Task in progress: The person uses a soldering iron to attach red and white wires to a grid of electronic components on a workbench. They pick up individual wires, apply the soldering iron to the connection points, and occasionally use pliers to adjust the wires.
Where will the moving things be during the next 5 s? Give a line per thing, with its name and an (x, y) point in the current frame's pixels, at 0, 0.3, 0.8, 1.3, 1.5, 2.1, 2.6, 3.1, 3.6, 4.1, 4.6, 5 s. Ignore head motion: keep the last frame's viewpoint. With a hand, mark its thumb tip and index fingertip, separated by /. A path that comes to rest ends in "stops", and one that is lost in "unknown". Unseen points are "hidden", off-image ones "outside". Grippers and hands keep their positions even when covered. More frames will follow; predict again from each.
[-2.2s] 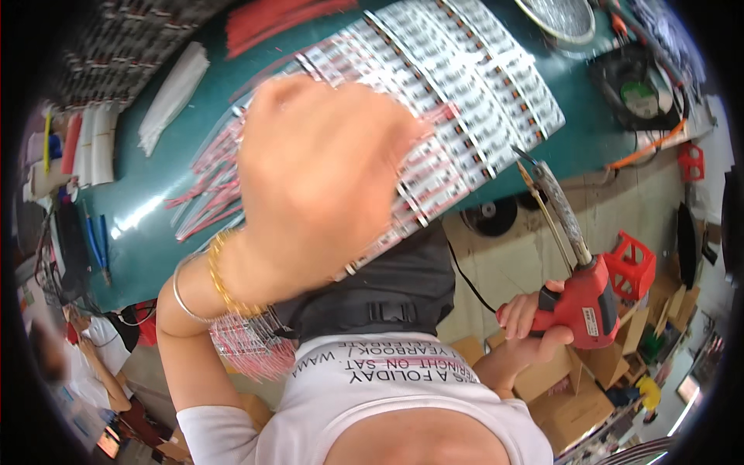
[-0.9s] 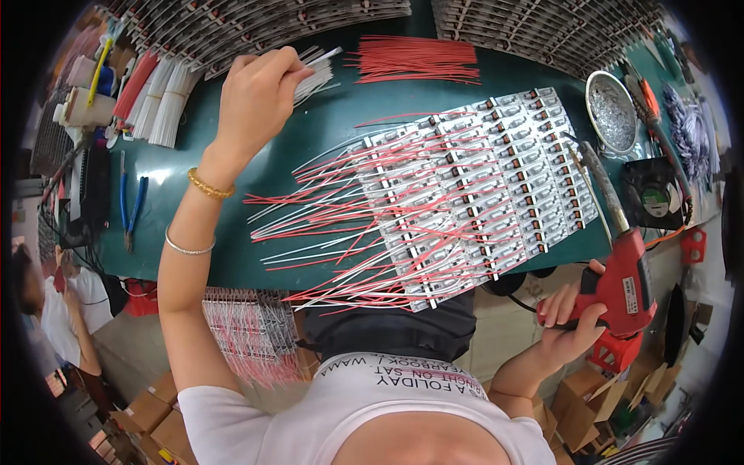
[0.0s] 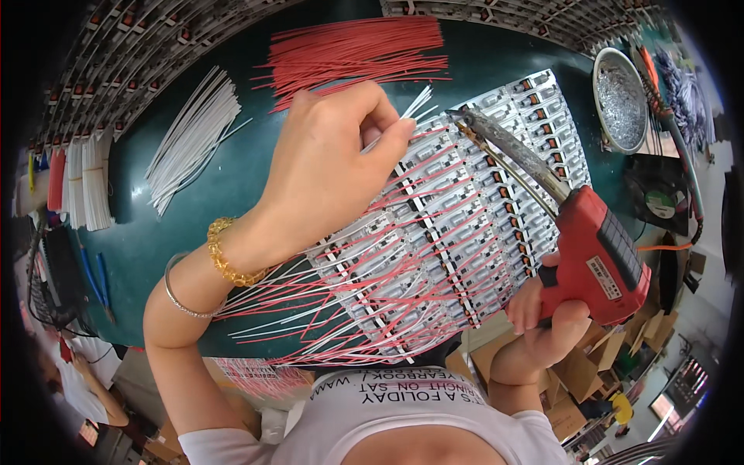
red soldering gun: (581, 227) (579, 224) (589, 236) (584, 247) (583, 244) (587, 252) (579, 258) (582, 267) (587, 284) (570, 274) (578, 286) (573, 293)
small bunch of white wires: (398, 122) (399, 123) (396, 121) (405, 147) (407, 148) (407, 148) (418, 165) (419, 164) (425, 177) (426, 179) (428, 181) (439, 195)
left hand: (407, 128)/(386, 135) (408, 131)/(384, 137) (405, 127)/(384, 133) (421, 153)/(403, 155) (421, 152)/(403, 155) (422, 150)/(402, 155) (427, 164)/(415, 167) (429, 164)/(415, 165) (438, 179)/(425, 183) unknown
right hand: (586, 310)/(548, 251) (578, 306)/(549, 261) (581, 320)/(554, 250) (581, 332)/(551, 265) (577, 322)/(548, 269) (575, 332)/(553, 265) (568, 334)/(545, 279) (564, 342)/(548, 274) (568, 354)/(549, 285) (552, 351)/(535, 294) (560, 360)/(544, 288) (559, 362)/(540, 299)

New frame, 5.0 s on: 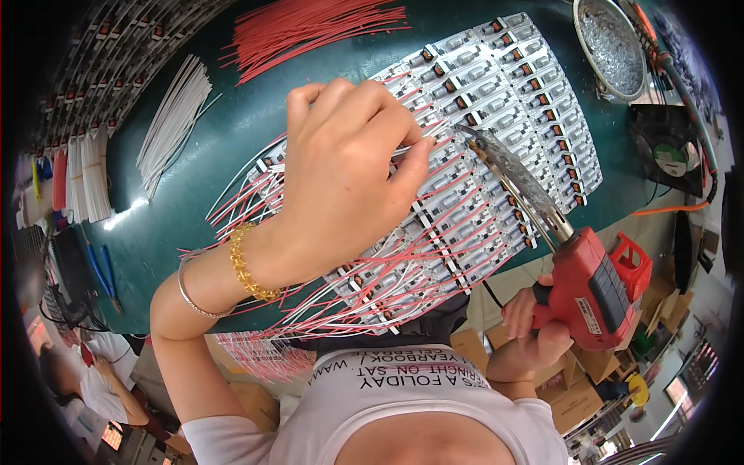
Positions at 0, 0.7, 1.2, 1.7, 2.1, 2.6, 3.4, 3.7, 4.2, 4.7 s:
red soldering gun: (578, 256) (579, 260) (577, 269) (580, 271) (586, 279) (575, 280) (581, 294) (571, 288) (573, 291) (576, 290)
small bunch of white wires: (409, 146) (409, 144) (415, 158) (432, 150) (436, 149) (437, 171) (446, 188) (449, 187) (447, 187) (454, 183)
left hand: (412, 145)/(404, 145) (412, 142)/(406, 144) (420, 155)/(409, 164) (426, 154)/(411, 165) (421, 150)/(414, 155) (431, 175)/(420, 185) (441, 187)/(435, 187) (441, 191)/(435, 192) (443, 190)/(434, 190) (448, 188)/(437, 190)
right hand: (564, 335)/(542, 264) (560, 339)/(543, 262) (559, 346)/(542, 272) (555, 347)/(544, 272) (562, 351)/(551, 272) (557, 351)/(541, 284) (560, 365)/(548, 288) (554, 361)/(538, 297) (552, 365)/(544, 291) (552, 364)/(546, 288)

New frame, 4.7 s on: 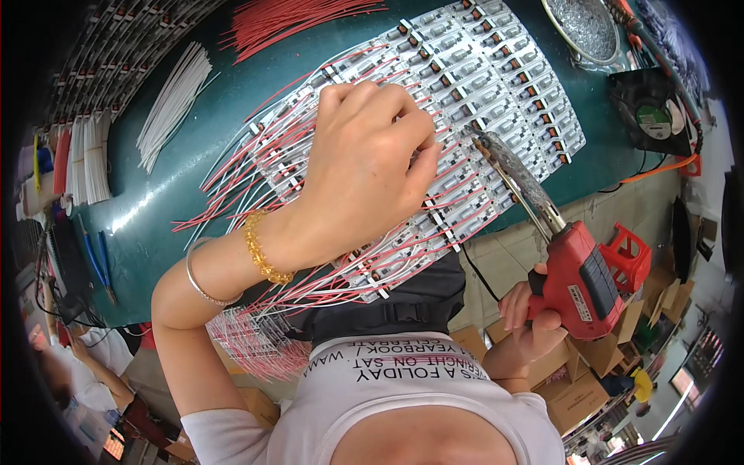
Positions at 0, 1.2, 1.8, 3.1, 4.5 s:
red soldering gun: (571, 250) (595, 252) (574, 269) (589, 278) (573, 288)
small bunch of white wires: hidden (214, 67) (427, 165) (442, 174) (453, 187)
left hand: (427, 148)/(416, 148) (212, 77)/(211, 84) (423, 163)/(420, 160) (436, 178)/(430, 181) (446, 189)/(436, 200)
right hand: (554, 328)/(540, 254) (581, 311)/(560, 250) (562, 340)/(542, 272) (572, 349)/(553, 275) (556, 355)/(544, 286)

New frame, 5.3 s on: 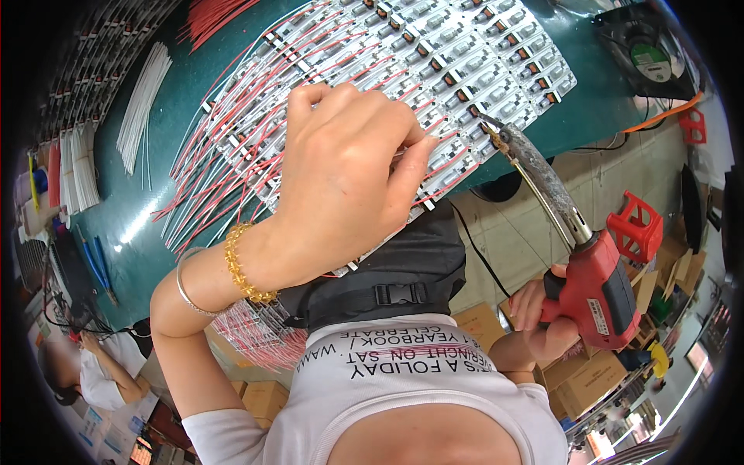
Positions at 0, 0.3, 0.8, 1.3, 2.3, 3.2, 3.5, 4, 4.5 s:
red soldering gun: (591, 259) (578, 265) (588, 266) (606, 248) (588, 282) (594, 273) (621, 252) (654, 220) (611, 184)
circuit board panel: (386, 88) (386, 88) (386, 88) (386, 88) (386, 88) (386, 88) (386, 88) (369, 109) (336, 155)
small bunch of white wires: (423, 139) (441, 149) (444, 150) hidden hidden hidden hidden hidden hidden
small bunch of white wires: hidden hidden hidden hidden (407, 195) (404, 196) (306, 209) (454, 92) (248, 44)
left hand: (416, 144)/(407, 152) (424, 154)/(420, 161) (423, 154)/(420, 161) (137, 97)/(131, 94) (408, 192)/(401, 200) (407, 191)/(399, 199) (280, 204)/(266, 200) (443, 101)/(434, 88) (248, 53)/(238, 64)
right hand: (570, 338)/(555, 252) (564, 343)/(552, 263) (569, 341)/(556, 260) (586, 324)/(568, 243) (575, 353)/(558, 272) (576, 344)/(561, 263) (600, 317)/(585, 235) (633, 291)/(609, 207) (573, 312)/(557, 174)

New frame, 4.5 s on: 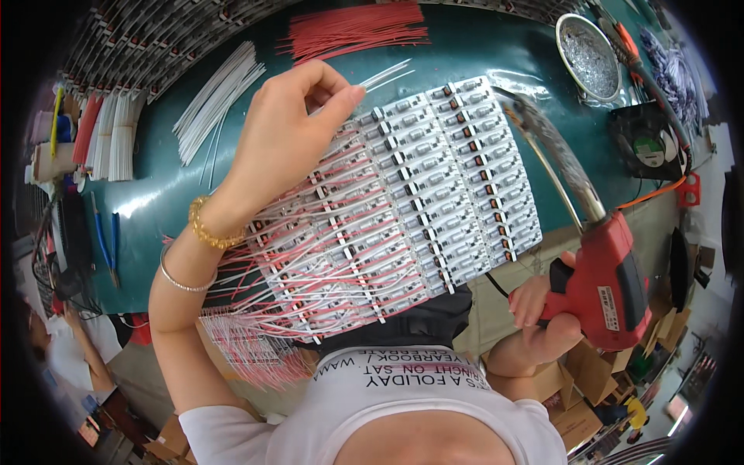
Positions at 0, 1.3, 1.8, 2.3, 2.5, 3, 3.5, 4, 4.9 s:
red soldering gun: (602, 249) (561, 202) (571, 213) (552, 206) (552, 205) (568, 219) (553, 227) (560, 229) (557, 246)
small bunch of white wires: (358, 88) (376, 99) (378, 115) (380, 122) (379, 124) (379, 122) (384, 133) (382, 132) (386, 157)
left hand: (359, 97)/(342, 101) (376, 103)/(358, 111) (391, 118)/(372, 123) (391, 124)/(373, 128) (391, 126)/(374, 127) (395, 125)/(379, 127) (395, 135)/(379, 136) (388, 128)/(375, 127) (395, 157)/(381, 158)
right hand: (575, 328)/(565, 240) (548, 275)/(538, 224) (561, 291)/(542, 232) (549, 282)/(531, 238) (547, 280)/(530, 237) (557, 293)/(539, 234) (544, 298)/(530, 252) (552, 303)/(536, 242) (545, 317)/(527, 259)

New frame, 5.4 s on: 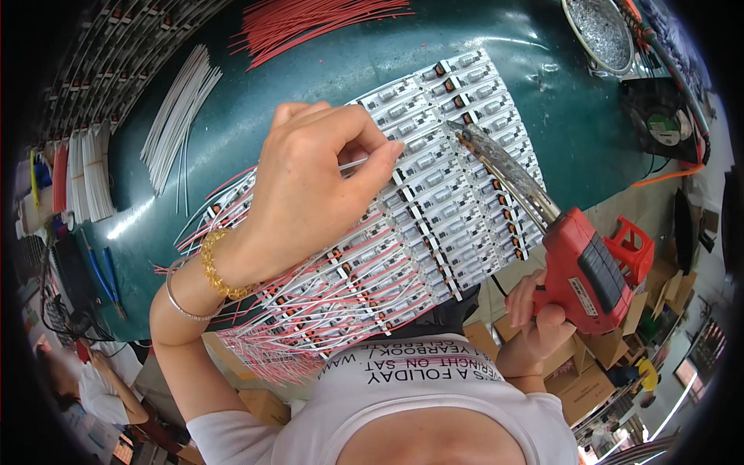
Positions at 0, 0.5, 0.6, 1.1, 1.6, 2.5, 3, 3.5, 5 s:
red soldering gun: (570, 241) (564, 240) (570, 243) (582, 250) (570, 255) (574, 257) (585, 251) (591, 259) (580, 276)
small bunch of white wires: (374, 156) (374, 155) (375, 155) (376, 153) (386, 165) (389, 168) hidden hidden hidden
small bunch of white wires: hidden hidden hidden hidden hidden hidden hidden (227, 91) (399, 178)
right hand: (556, 321)/(538, 255) (552, 320)/(536, 254) (555, 319)/(540, 253) (568, 330)/(546, 249) (564, 334)/(539, 262) (563, 336)/(541, 257) (578, 326)/(552, 249) (578, 331)/(556, 257) (566, 353)/(546, 270)

